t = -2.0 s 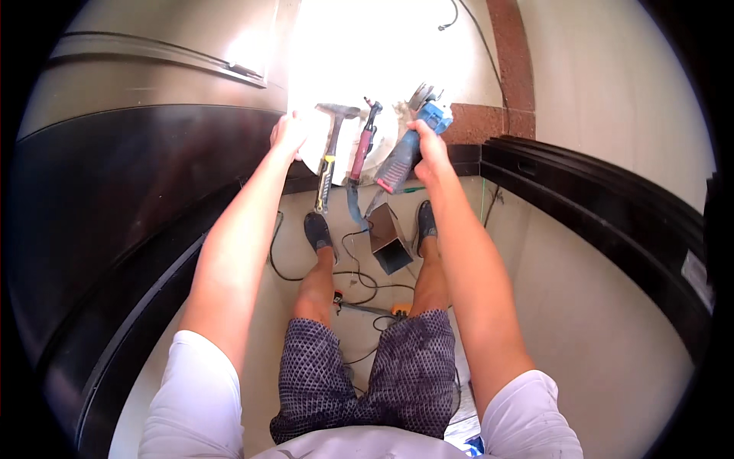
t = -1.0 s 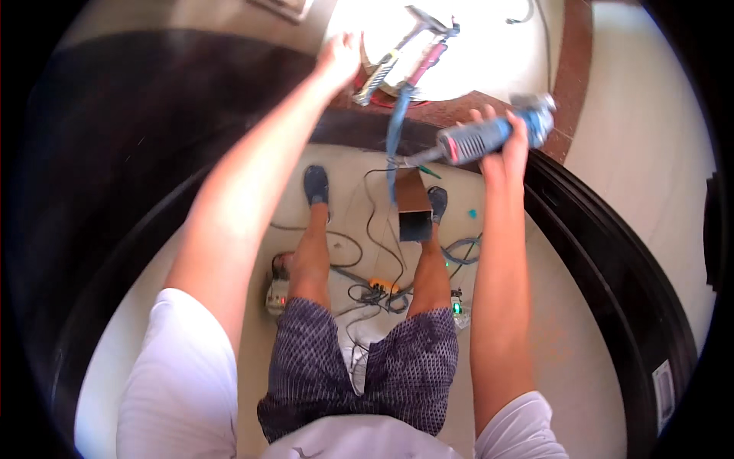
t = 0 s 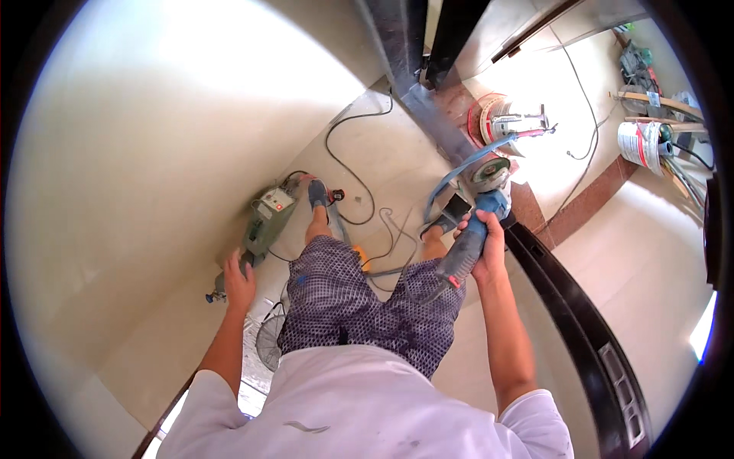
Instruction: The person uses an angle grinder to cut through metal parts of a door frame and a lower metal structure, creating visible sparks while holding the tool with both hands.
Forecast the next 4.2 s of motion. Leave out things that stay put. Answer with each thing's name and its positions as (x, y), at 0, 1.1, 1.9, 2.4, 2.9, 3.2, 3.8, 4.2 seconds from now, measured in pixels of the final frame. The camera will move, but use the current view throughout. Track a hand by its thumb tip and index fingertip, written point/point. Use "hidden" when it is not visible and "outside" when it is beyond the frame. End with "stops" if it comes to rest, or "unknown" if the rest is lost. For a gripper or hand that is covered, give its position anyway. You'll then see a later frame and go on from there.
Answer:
blue angle grinder: (477, 229) (364, 167) (382, 154) (370, 154) (364, 121) (356, 104) (368, 92) (363, 86)
metal welding ground clamp: hidden (374, 67) (375, 73) (366, 107) (345, 121) stops
left hand: (248, 264)/(238, 249) (341, 136)/(338, 129) (392, 74)/(390, 74) (374, 115)/(369, 119) (357, 115)/(354, 118) (349, 106)/(351, 122) (356, 90)/(355, 106) (353, 83)/(353, 97)
right hand: (478, 212)/(471, 215) (363, 158)/(359, 163) (381, 150)/(384, 152) (368, 151)/(368, 156) (365, 109)/(363, 117) (362, 92)/(356, 97) (376, 76)/(374, 86) (363, 75)/(366, 81)

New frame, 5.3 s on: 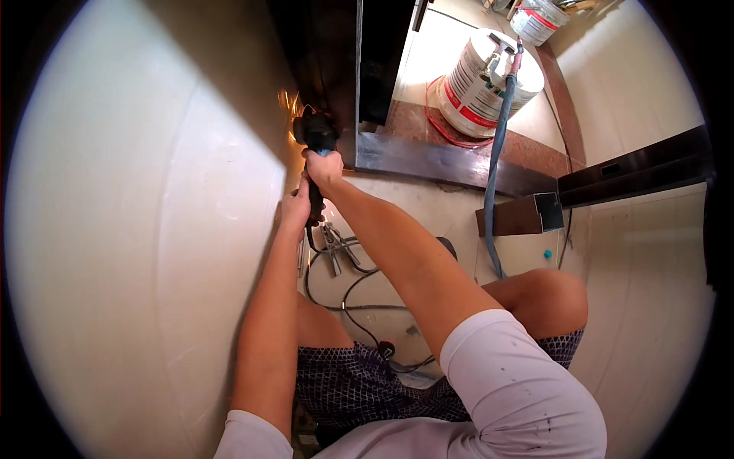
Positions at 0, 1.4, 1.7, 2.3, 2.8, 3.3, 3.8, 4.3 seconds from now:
blue angle grinder: (317, 164) (310, 160) (313, 176) (311, 181) (290, 146) hidden hidden hidden
left hand: (304, 174)/(317, 195) (295, 165)/(309, 189) (301, 181)/(314, 205) (295, 195)/(304, 223) (258, 204)/(291, 236) unknown
right hand: (308, 154)/(314, 163) (303, 152)/(308, 158) (305, 161)/(312, 171) (297, 167)/(305, 176) (261, 130)/(271, 147) unknown

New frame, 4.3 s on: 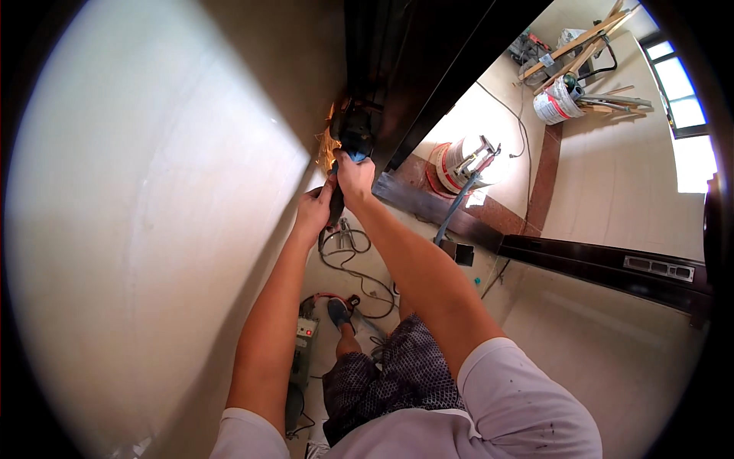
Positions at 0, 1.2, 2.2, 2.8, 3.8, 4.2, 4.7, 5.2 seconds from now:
blue angle grinder: (347, 169) (347, 162) (344, 163) (351, 160) (342, 253) (359, 309) (385, 327) (378, 310)
left hand: (333, 176)/(340, 199) (333, 173)/(339, 197) (330, 171)/(335, 196) (337, 163)/(342, 193) (332, 274)/(336, 296) (358, 352)/(351, 348) (388, 378)/(367, 347) (390, 355)/(373, 341)
right hand: (339, 152)/(346, 163) (338, 151)/(343, 162) (335, 149)/(339, 161) (343, 143)/(346, 155) (340, 241)/(338, 251) (345, 319)/(352, 313) (370, 342)/(379, 333) (371, 315)/(373, 313)

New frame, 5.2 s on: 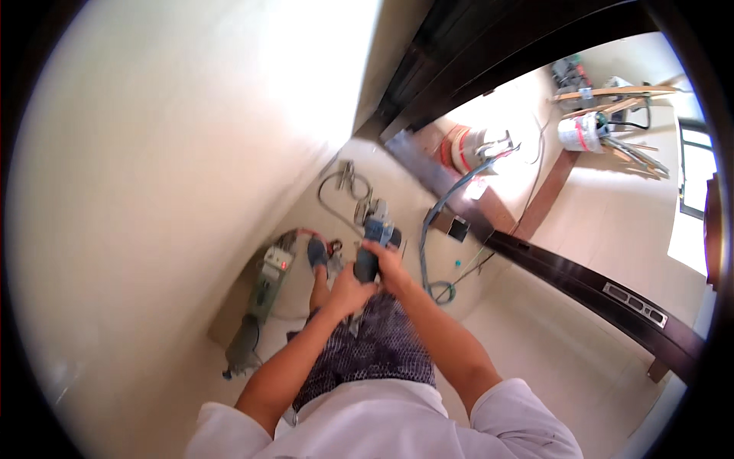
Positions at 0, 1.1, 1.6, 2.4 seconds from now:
blue angle grinder: (373, 241) (306, 207) (310, 208) (343, 240)
left hand: (379, 285)/(362, 268) (306, 221)/(297, 214) (314, 228)/(304, 216) (271, 254)/(274, 229)
right hand: (367, 241)/(367, 242) (391, 242)/(394, 239) (387, 255)/(390, 251) (412, 352)/(414, 350)

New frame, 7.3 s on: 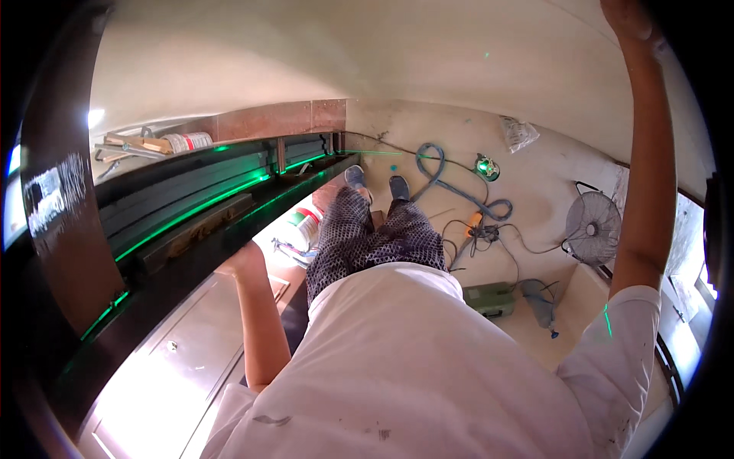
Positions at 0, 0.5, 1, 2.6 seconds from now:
left hand: (191, 241)/(193, 212) (209, 236)/(207, 217) (340, 300)/(328, 304) (356, 442)/(351, 454)

